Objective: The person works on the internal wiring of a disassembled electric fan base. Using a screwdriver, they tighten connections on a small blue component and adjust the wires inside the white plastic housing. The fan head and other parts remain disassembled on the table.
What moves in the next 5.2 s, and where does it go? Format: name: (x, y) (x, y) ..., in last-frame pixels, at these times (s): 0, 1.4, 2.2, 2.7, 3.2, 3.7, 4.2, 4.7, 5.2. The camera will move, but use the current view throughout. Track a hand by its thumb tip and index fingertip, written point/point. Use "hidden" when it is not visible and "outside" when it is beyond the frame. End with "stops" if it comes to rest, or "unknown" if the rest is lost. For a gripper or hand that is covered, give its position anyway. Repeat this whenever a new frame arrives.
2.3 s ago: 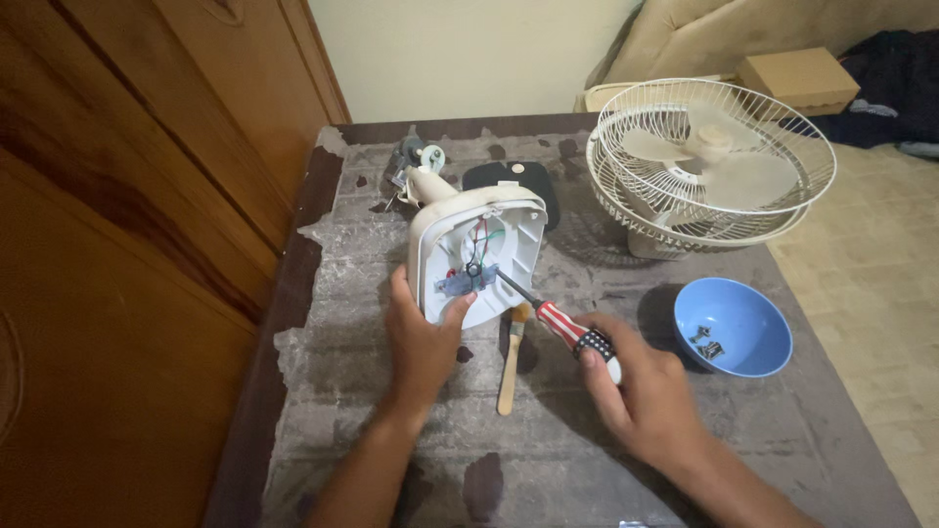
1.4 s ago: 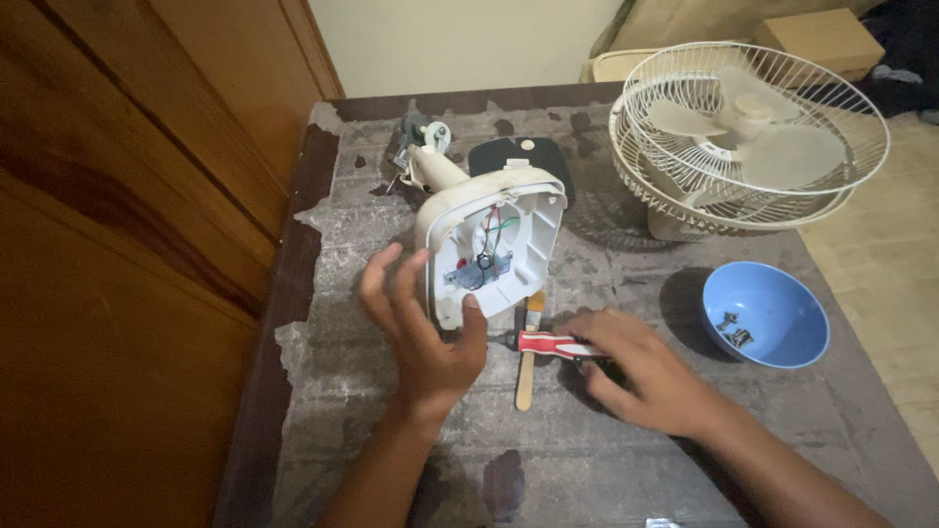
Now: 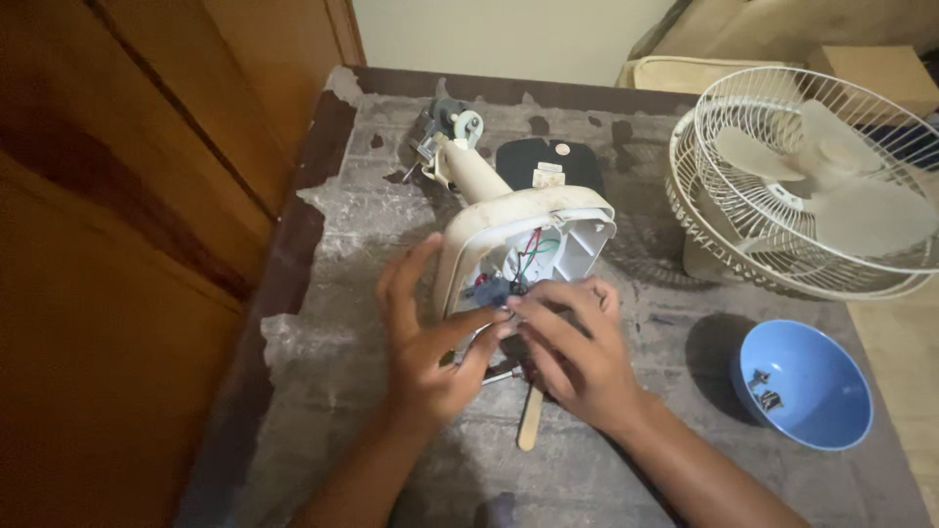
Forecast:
left hand: (504, 329)/(500, 310) (510, 328)/(508, 309) (524, 334)/(514, 319) (518, 319)/(528, 305) (519, 309)/(522, 305) (507, 311)/(519, 308) (511, 313)/(518, 309) (514, 314)/(526, 303) (498, 305)/(513, 302)
right hand: (525, 336)/(517, 303) (541, 324)/(540, 312) (554, 316)/(555, 304) (544, 322)/(546, 311) (540, 323)/(543, 315) (557, 311)/(547, 319) (537, 328)/(537, 317) (537, 324)/(536, 334) (543, 326)/(547, 310)

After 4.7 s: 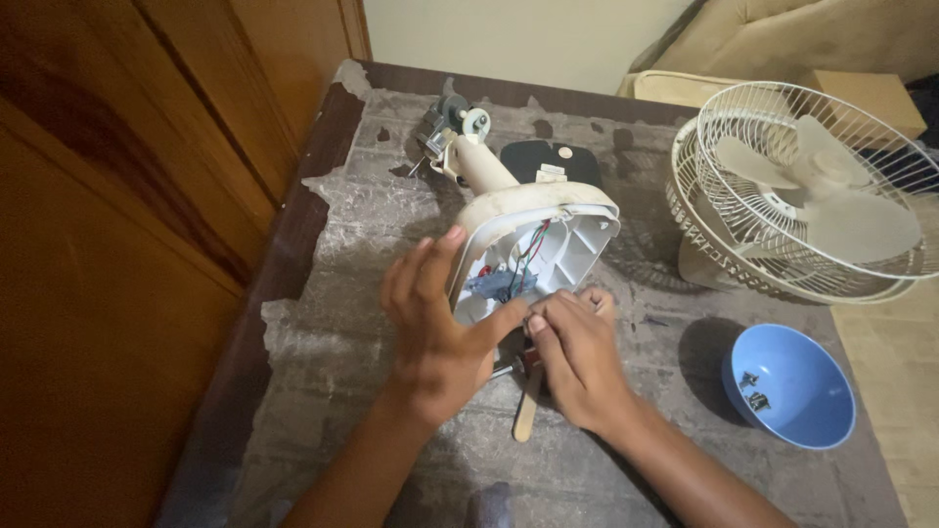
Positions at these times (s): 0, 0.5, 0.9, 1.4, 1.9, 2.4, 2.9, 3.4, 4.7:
left hand: (513, 309)/(526, 297) (497, 300)/(513, 296) (491, 303)/(516, 300) (497, 298)/(520, 296) (514, 306)/(517, 299) (489, 298)/(511, 299) (497, 303)/(509, 305) (498, 300)/(513, 301) (480, 291)/(481, 260)
right hand: (535, 320)/(533, 331) (541, 322)/(545, 307) (529, 324)/(530, 315) (536, 318)/(533, 330) (533, 319)/(530, 339) (550, 311)/(540, 319) (526, 320)/(528, 308) (556, 300)/(552, 335) (536, 309)/(536, 293)

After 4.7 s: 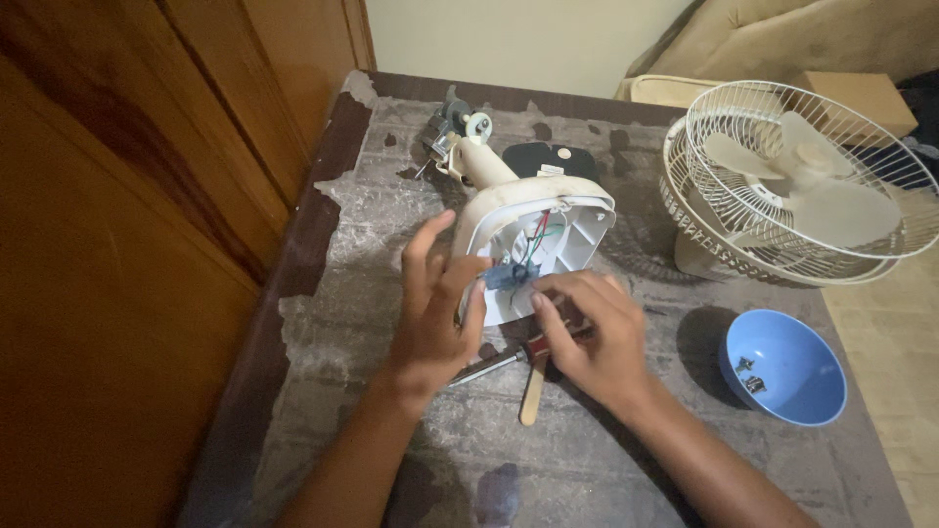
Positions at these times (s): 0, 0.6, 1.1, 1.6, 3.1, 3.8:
white plastic fan base with neck, motor and wiring: (527, 236) (530, 235) (535, 235) (533, 234) (530, 233) (545, 226)
left hand: (485, 285)/(485, 253) (490, 290)/(487, 251) (488, 293)/(486, 258) (513, 306)/(513, 292) (495, 290)/(510, 246) (513, 285)/(537, 239)
right hand: (539, 301)/(539, 284) (538, 324)/(516, 303) (539, 334)/(523, 290) (541, 299)/(553, 284) (530, 311)/(525, 282) (545, 312)/(553, 291)

